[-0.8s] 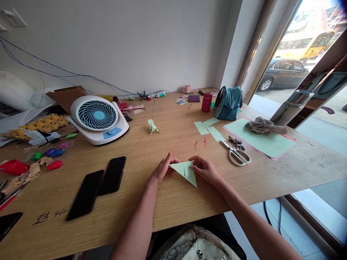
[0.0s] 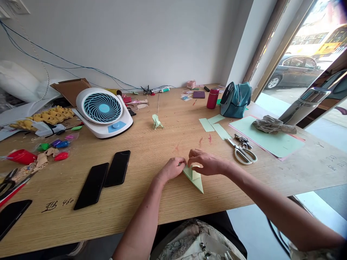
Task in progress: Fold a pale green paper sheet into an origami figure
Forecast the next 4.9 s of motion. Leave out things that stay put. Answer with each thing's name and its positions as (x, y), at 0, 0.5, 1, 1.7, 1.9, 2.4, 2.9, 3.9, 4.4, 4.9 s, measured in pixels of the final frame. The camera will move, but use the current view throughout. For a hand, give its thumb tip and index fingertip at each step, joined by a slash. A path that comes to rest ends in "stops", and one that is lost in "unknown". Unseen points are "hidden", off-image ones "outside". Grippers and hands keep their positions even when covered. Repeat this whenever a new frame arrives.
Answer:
pale green folded paper triangle: (195, 178) (197, 184) (200, 187) (203, 186) (203, 186) (203, 185) (204, 184) (202, 182) stops
left hand: (186, 163)/(187, 170) (186, 169)/(187, 170) (196, 178)/(197, 177) (199, 185)/(200, 178) (199, 183)/(200, 178) (200, 181)/(200, 178) (198, 181)/(200, 178) (189, 176)/(187, 177) (187, 174)/(186, 175) (186, 172)/(184, 175)
right hand: (194, 169)/(189, 169) (199, 175)/(198, 177) (202, 178)/(200, 179) (208, 180)/(205, 181) (208, 179)/(207, 179) (211, 180)/(208, 178) (207, 180)/(210, 180) (203, 179)/(205, 179) (201, 173)/(206, 178) (200, 172)/(206, 178)

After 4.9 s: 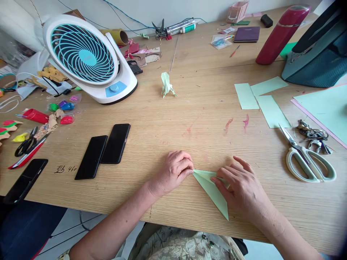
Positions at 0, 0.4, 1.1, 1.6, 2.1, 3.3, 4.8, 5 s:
pale green folded paper triangle: (213, 189) (213, 189) (213, 188) (213, 187) (217, 189) (217, 225) outside outside
left hand: (194, 170)/(191, 172) (193, 168)/(190, 171) (191, 167)/(191, 170) (190, 167)/(193, 168) (198, 172)/(195, 173) (209, 197)/(205, 198) outside outside
right hand: (215, 176)/(222, 186) (215, 175)/(222, 185) (215, 172)/(221, 180) (214, 172)/(220, 176) (214, 172)/(219, 175) (222, 213)/(219, 204) (232, 256)/(232, 246) (230, 255)/(229, 248)

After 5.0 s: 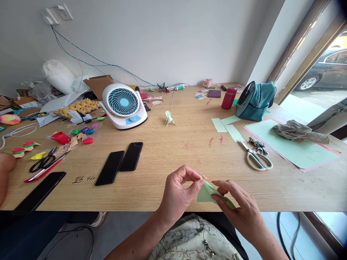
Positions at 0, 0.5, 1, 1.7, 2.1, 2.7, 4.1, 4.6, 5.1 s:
pale green folded paper triangle: (209, 194) (209, 193) (208, 192) (205, 194) (201, 194) (202, 195) (207, 182) (210, 187) (213, 187)
left hand: (205, 180)/(201, 183) (205, 179)/(198, 182) (204, 177)/(197, 175) (204, 177)/(196, 170) (201, 176)/(196, 170) (198, 175)/(195, 172) (199, 181)/(198, 185) (202, 186)/(203, 189) (203, 177)/(203, 182)
right hand: (216, 195)/(213, 185) (217, 194)/(213, 185) (216, 194)/(213, 192) (213, 194)/(211, 196) (204, 188)/(208, 194) (204, 187)/(207, 196) (217, 184)/(212, 176) (213, 186)/(212, 195) (214, 187)/(212, 189)

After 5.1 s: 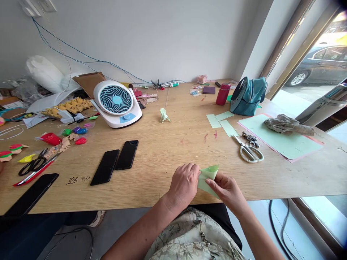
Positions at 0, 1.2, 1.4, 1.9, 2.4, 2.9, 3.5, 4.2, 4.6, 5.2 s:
pale green folded paper triangle: (207, 180) (198, 178) (198, 178) (199, 178) (198, 178) (197, 178) (198, 180) (196, 180) (198, 178) (200, 177)
left hand: (198, 171)/(198, 176) (202, 184)/(200, 176) (202, 185)/(200, 175) (197, 188)/(201, 176) (193, 188)/(202, 178) (196, 188)/(202, 177) (195, 189)/(195, 168) (195, 184)/(192, 166) (198, 177)/(189, 161) (196, 178)/(200, 171)
right hand: (208, 180)/(207, 182) (209, 178)/(213, 184) (209, 177)/(214, 184) (210, 177)/(216, 185) (211, 178)/(216, 184) (212, 186)/(205, 185) (211, 188)/(203, 185) (201, 190)/(198, 179) (206, 195)/(202, 186) (207, 194)/(203, 183)

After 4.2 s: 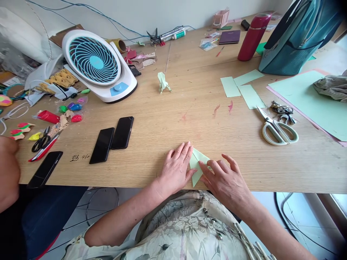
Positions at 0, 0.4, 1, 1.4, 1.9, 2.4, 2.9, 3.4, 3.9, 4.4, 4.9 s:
pale green folded paper triangle: (197, 164) (199, 163) (201, 162) (204, 163) stops
left hand: (195, 168)/(193, 148) (200, 160)/(190, 142) (196, 163)/(203, 155) (199, 179)/(206, 165) (202, 186)/(207, 164) (204, 192)/(204, 162) (204, 196)/(202, 160) (203, 195)/(203, 160) (205, 195)/(203, 160) (206, 198)/(202, 160) (199, 175)/(196, 154)
right hand: (202, 175)/(199, 163) (207, 182)/(203, 171) (209, 180)/(205, 168) (213, 179)/(207, 168) (212, 181)/(207, 165) (210, 179)/(208, 164) (210, 178)/(209, 163) (208, 178)/(210, 161) (202, 180)/(208, 159) (223, 172)/(229, 152) (220, 173)/(222, 156)

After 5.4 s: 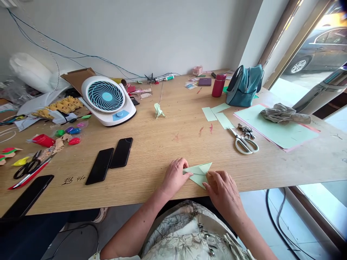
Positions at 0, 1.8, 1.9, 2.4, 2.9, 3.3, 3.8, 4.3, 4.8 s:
pale green folded paper triangle: (199, 173) (198, 187) (198, 186) (193, 188) (197, 191) (197, 200) (196, 195) (196, 182) (185, 174)
left hand: (190, 173)/(187, 170) (192, 184)/(193, 184) (192, 183)/(193, 184) (189, 180)/(187, 188) (189, 180)/(190, 187) (194, 185)/(191, 191) (195, 185)/(189, 187) (171, 162)/(164, 170) (189, 170)/(184, 175)
right hand: (206, 183)/(208, 175) (199, 183)/(205, 190) (197, 184)/(203, 191) (193, 189)/(199, 195) (195, 186)/(201, 193) (203, 178)/(206, 186) (196, 192)/(200, 198) (202, 181)/(205, 188) (195, 185)/(196, 185)

